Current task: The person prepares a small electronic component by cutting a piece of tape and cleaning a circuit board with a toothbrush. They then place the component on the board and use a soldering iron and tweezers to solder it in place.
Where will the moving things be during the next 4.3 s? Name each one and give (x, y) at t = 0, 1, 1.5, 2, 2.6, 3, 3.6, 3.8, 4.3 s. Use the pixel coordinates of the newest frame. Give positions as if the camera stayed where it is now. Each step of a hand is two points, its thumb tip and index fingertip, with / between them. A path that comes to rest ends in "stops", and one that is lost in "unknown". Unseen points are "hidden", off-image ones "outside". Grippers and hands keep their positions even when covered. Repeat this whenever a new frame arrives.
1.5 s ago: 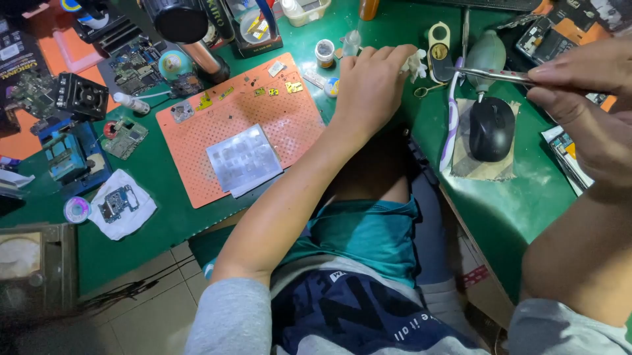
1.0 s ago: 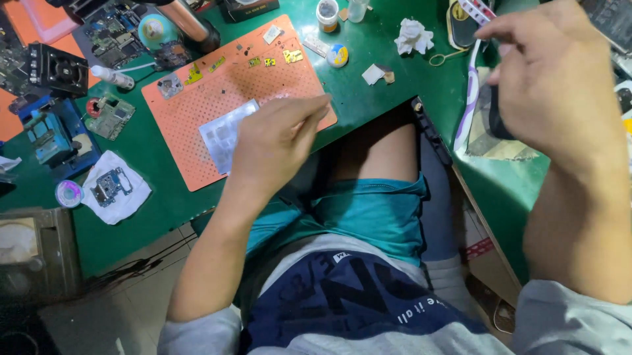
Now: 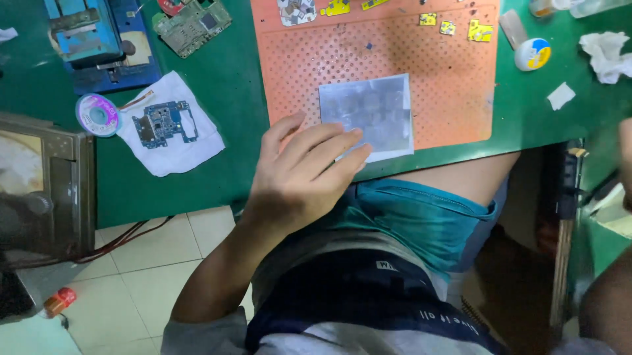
metal reballing stencil: (367, 116) (365, 110) (363, 112) (361, 111) (358, 110) (354, 111) (357, 110) (357, 109) (363, 114)
small brown-stained wipe scrap: hidden hidden (366, 87) (358, 88) (343, 101) (339, 98) (342, 102) (341, 104) (353, 82)
left hand: (352, 148)/(363, 155) (347, 127)/(353, 127) (347, 127)/(349, 127) (348, 127)/(346, 127) (342, 134)/(344, 134) (337, 133)/(344, 132) (337, 135)/(342, 138) (335, 133)/(342, 138) (346, 137)/(338, 148)
right hand: (590, 106)/(591, 95) (386, 110)/(378, 112) (386, 111)/(375, 116) (383, 110)/(370, 112) (373, 132)/(361, 115) (362, 130)/(352, 114) (367, 137)/(355, 117) (363, 139)/(352, 119) (392, 98)/(370, 104)

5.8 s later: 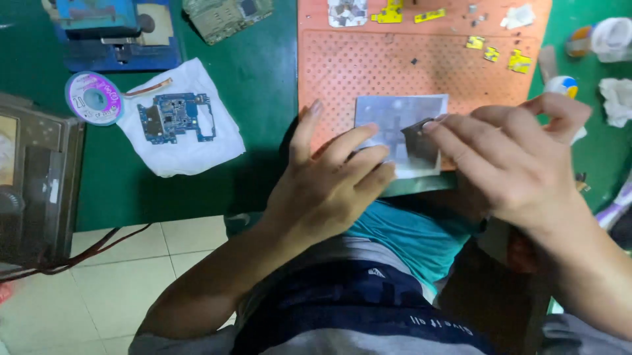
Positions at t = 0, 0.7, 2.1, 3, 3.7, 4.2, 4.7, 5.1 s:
metal reballing stencil: (399, 133) (430, 152) (469, 180) (448, 169) (432, 168) (419, 169) (419, 166) (425, 165)
metal tweezers with red markings: hidden hidden hidden hidden hidden (482, 234) (452, 223) (457, 224)
small brown-stained wipe scrap: (427, 125) (598, 135) hidden outside stops
left hand: (385, 161)/(381, 172) (412, 178)/(405, 119) (427, 183)/(434, 164) (411, 189)/(414, 197) (398, 193)/(408, 188) (403, 198)/(393, 185) (402, 197)/(397, 183) (407, 199)/(399, 183)
right hand: (449, 154)/(433, 126) (605, 136)/(615, 126) (458, 197)/(471, 195) unknown

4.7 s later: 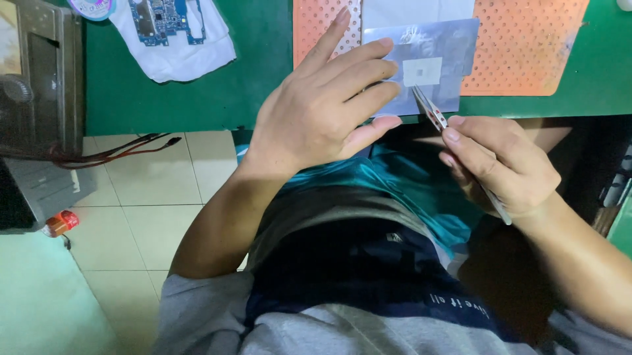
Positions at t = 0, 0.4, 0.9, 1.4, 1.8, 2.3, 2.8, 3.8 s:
metal reballing stencil: (419, 69) (423, 67) (435, 71) (454, 73) (455, 74) (454, 75) (453, 79) (481, 56)
metal tweezers with red markings: (456, 148) (461, 148) (495, 150) (473, 127) (472, 128) (474, 127) (477, 128) outside
small piece of white tape: (422, 72) (422, 72) (431, 74) (455, 75) (457, 76) (454, 72) (447, 65) (492, 87)
tiny square chip: (420, 73) (420, 73) (420, 73) hidden hidden hidden hidden (468, 90)
left hand: (400, 115)/(392, 93) (404, 116)/(395, 94) (415, 92)/(414, 82) (454, 62)/(441, 78) (458, 54)/(443, 69) (451, 54)/(443, 64) (448, 47)/(445, 45) (486, 81)/(495, 94)
right hand: (449, 152)/(449, 133) (447, 143)/(448, 134) (476, 163)/(475, 137) (458, 148)/(458, 128) (456, 149)/(458, 128) (457, 151)/(460, 130) (456, 151)/(460, 128) (563, 125)/outside

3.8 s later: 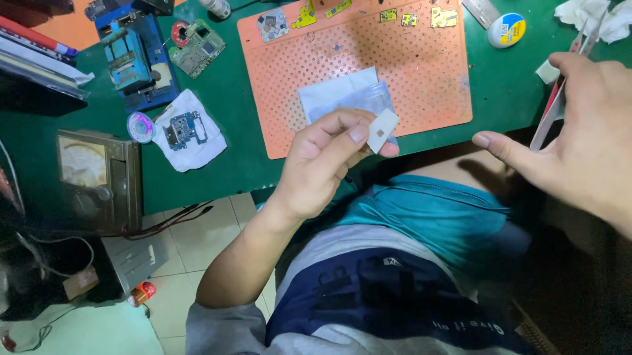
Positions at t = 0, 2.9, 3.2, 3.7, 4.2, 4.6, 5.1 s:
metal tweezers with red markings: (565, 84) hidden (460, 144) (456, 148) (458, 151) (477, 158) (399, 152)
small piece of white tape: (382, 130) (353, 115) (365, 125) (365, 135) (367, 141) (362, 129) (358, 134)
tiny square chip: (380, 133) (355, 117) (368, 127) (370, 137) (371, 142) (367, 131) hidden
left hand: (360, 131)/(372, 137) (330, 122)/(341, 123) (342, 129)/(354, 131) (343, 136)/(358, 140) (346, 139)/(361, 145) (342, 138)/(352, 134) (347, 146)/(349, 140)
right hand: (484, 140)/(559, 55) (573, 79)/(557, 84) (466, 142)/(460, 138) (458, 147)/(454, 140) (454, 154)/(451, 141) (499, 156)/(478, 145) (365, 143)/(365, 136)

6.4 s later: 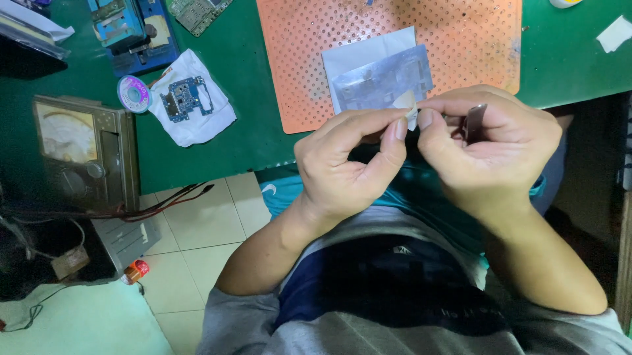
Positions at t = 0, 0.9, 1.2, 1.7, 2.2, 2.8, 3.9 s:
metal tweezers with red markings: (472, 122) (279, 38) (298, 52) (323, 16) (434, 120) (488, 129) (416, 199)
small piece of white tape: (407, 106) (268, 147) (260, 145) (267, 144) (354, 128) (419, 127) (402, 133)
left hand: (398, 125)/(399, 114) (268, 155)/(278, 153) (261, 153)/(273, 149) (267, 152)/(279, 146) (341, 137)/(344, 130) (409, 149)/(407, 131) (396, 153)/(397, 138)
right hand: (423, 110)/(425, 112) (304, 33)/(316, 30) (305, 43)/(292, 28) (316, 29)/(314, 25) (375, 131)/(381, 123) (436, 119)/(451, 125) (414, 195)/(398, 143)

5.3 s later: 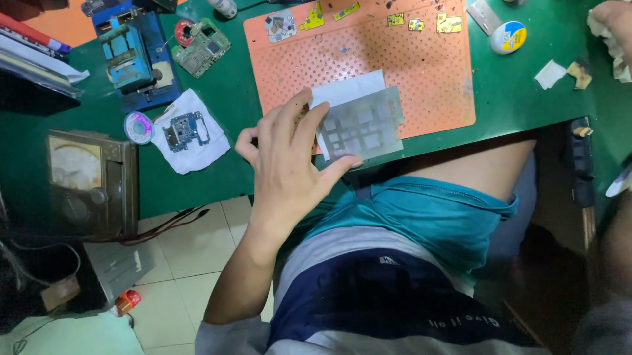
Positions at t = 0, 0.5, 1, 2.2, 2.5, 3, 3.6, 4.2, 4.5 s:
metal reballing stencil: (361, 126) (365, 161) (375, 171) (274, 173) (284, 175) (267, 212) (217, 273) (326, 150) (347, 125)
white square paper pad: (346, 91) (346, 91) (346, 91) (346, 91) (346, 91) (347, 119) (214, 203) (239, 176) (239, 176)
left hand: (362, 160)/(326, 110) (344, 171)/(337, 145) (358, 176)/(353, 172) (257, 198)/(242, 194) (260, 203)/(251, 196) (237, 237)/(229, 232) (179, 285)/(172, 285) (307, 194)/(293, 171) (327, 161)/(308, 131)

